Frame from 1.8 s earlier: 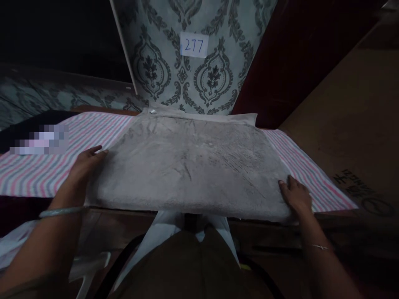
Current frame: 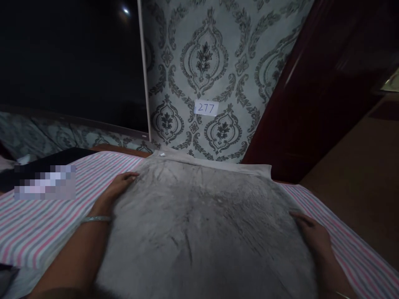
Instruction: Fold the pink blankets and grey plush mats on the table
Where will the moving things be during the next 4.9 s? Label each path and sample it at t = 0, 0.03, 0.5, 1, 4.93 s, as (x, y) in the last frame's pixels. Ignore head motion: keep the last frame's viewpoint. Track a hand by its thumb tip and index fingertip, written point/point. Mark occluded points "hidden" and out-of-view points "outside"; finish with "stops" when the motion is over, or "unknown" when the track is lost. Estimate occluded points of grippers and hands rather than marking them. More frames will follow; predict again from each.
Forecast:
grey plush mat: (203, 216) (203, 217) (203, 222) (207, 234) (199, 218)
left hand: (137, 179)/(138, 177) (137, 179)/(138, 176) (137, 180)/(138, 175) (116, 166)/(120, 155) (97, 199)/(93, 202)

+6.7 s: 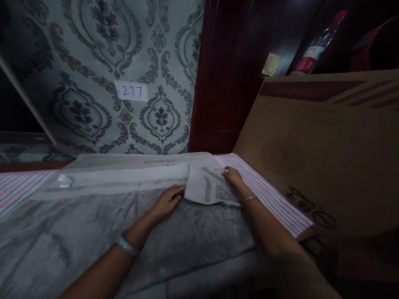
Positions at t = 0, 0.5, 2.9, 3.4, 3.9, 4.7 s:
grey plush mat: (125, 220) (127, 221) (152, 227) (145, 230) (137, 234) (152, 227)
left hand: (181, 196)/(190, 188) (181, 197)/(190, 187) outside unknown

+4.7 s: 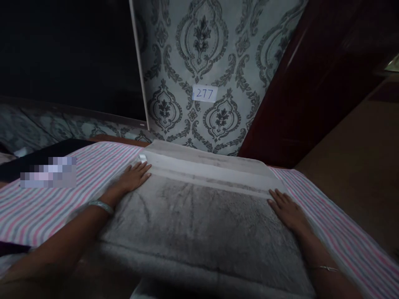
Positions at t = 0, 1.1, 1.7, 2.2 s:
grey plush mat: (201, 209) (197, 202) (192, 205) (188, 206)
right hand: (268, 199)/(268, 190) (310, 237)/(310, 224) (221, 187)/(220, 178) (271, 184)/(276, 180)

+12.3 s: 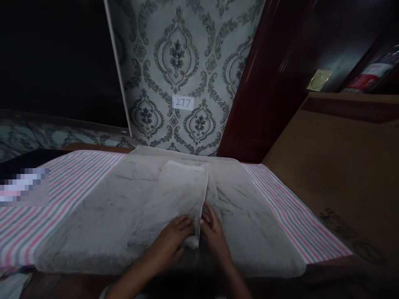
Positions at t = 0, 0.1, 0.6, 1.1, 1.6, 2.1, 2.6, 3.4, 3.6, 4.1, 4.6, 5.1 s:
grey plush mat: (176, 206) (176, 206) (178, 201) (182, 202) (182, 205) (184, 205) (184, 203) (183, 205) (184, 205) (185, 203) (184, 208) (182, 210)
left hand: (175, 251)/(196, 236) (174, 248)/(196, 234) (189, 229)/(206, 214) (194, 202)/(202, 193) (183, 188)/(184, 179) (180, 167)/(176, 164) (178, 197)/(179, 186) (163, 226)/(163, 206) (152, 230)/(155, 210) (184, 188)/(185, 179) (179, 170)/(175, 165) (195, 224)/(196, 202)
right hand: (199, 218)/(202, 200) (198, 215)/(202, 196) (200, 180)/(200, 163) (203, 188)/(203, 171) (189, 189)/(190, 179) (200, 174)/(204, 169) (201, 174)/(205, 167) (194, 221)/(196, 201) (198, 222)/(200, 203) (190, 189)/(186, 179) (196, 175)/(200, 169) (197, 178)/(201, 172)

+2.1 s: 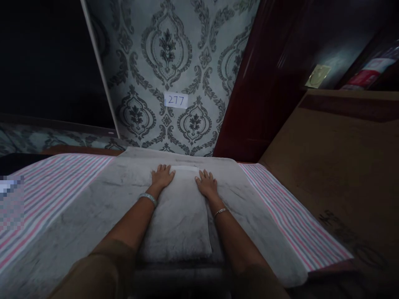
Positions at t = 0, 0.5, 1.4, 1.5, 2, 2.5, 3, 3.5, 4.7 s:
grey plush mat: (180, 212) (178, 210) (177, 213) (179, 213) (179, 211) (179, 215) (176, 218) (171, 222) (177, 214)
left hand: (174, 171)/(171, 167) (172, 205)/(173, 192) (154, 240)/(155, 216) (142, 245)/(146, 221) (178, 195)/(180, 184) (173, 174)/(169, 168) (190, 237)/(191, 210) (174, 235)/(170, 208) (151, 233)/(156, 211)
right hand: (196, 178)/(200, 171) (196, 178)/(201, 170) (189, 232)/(192, 208) (194, 233)/(196, 211) (185, 195)/(181, 184) (191, 178)/(196, 172) (192, 182)/(197, 175) (181, 216)/(181, 201) (202, 254)/(198, 236)

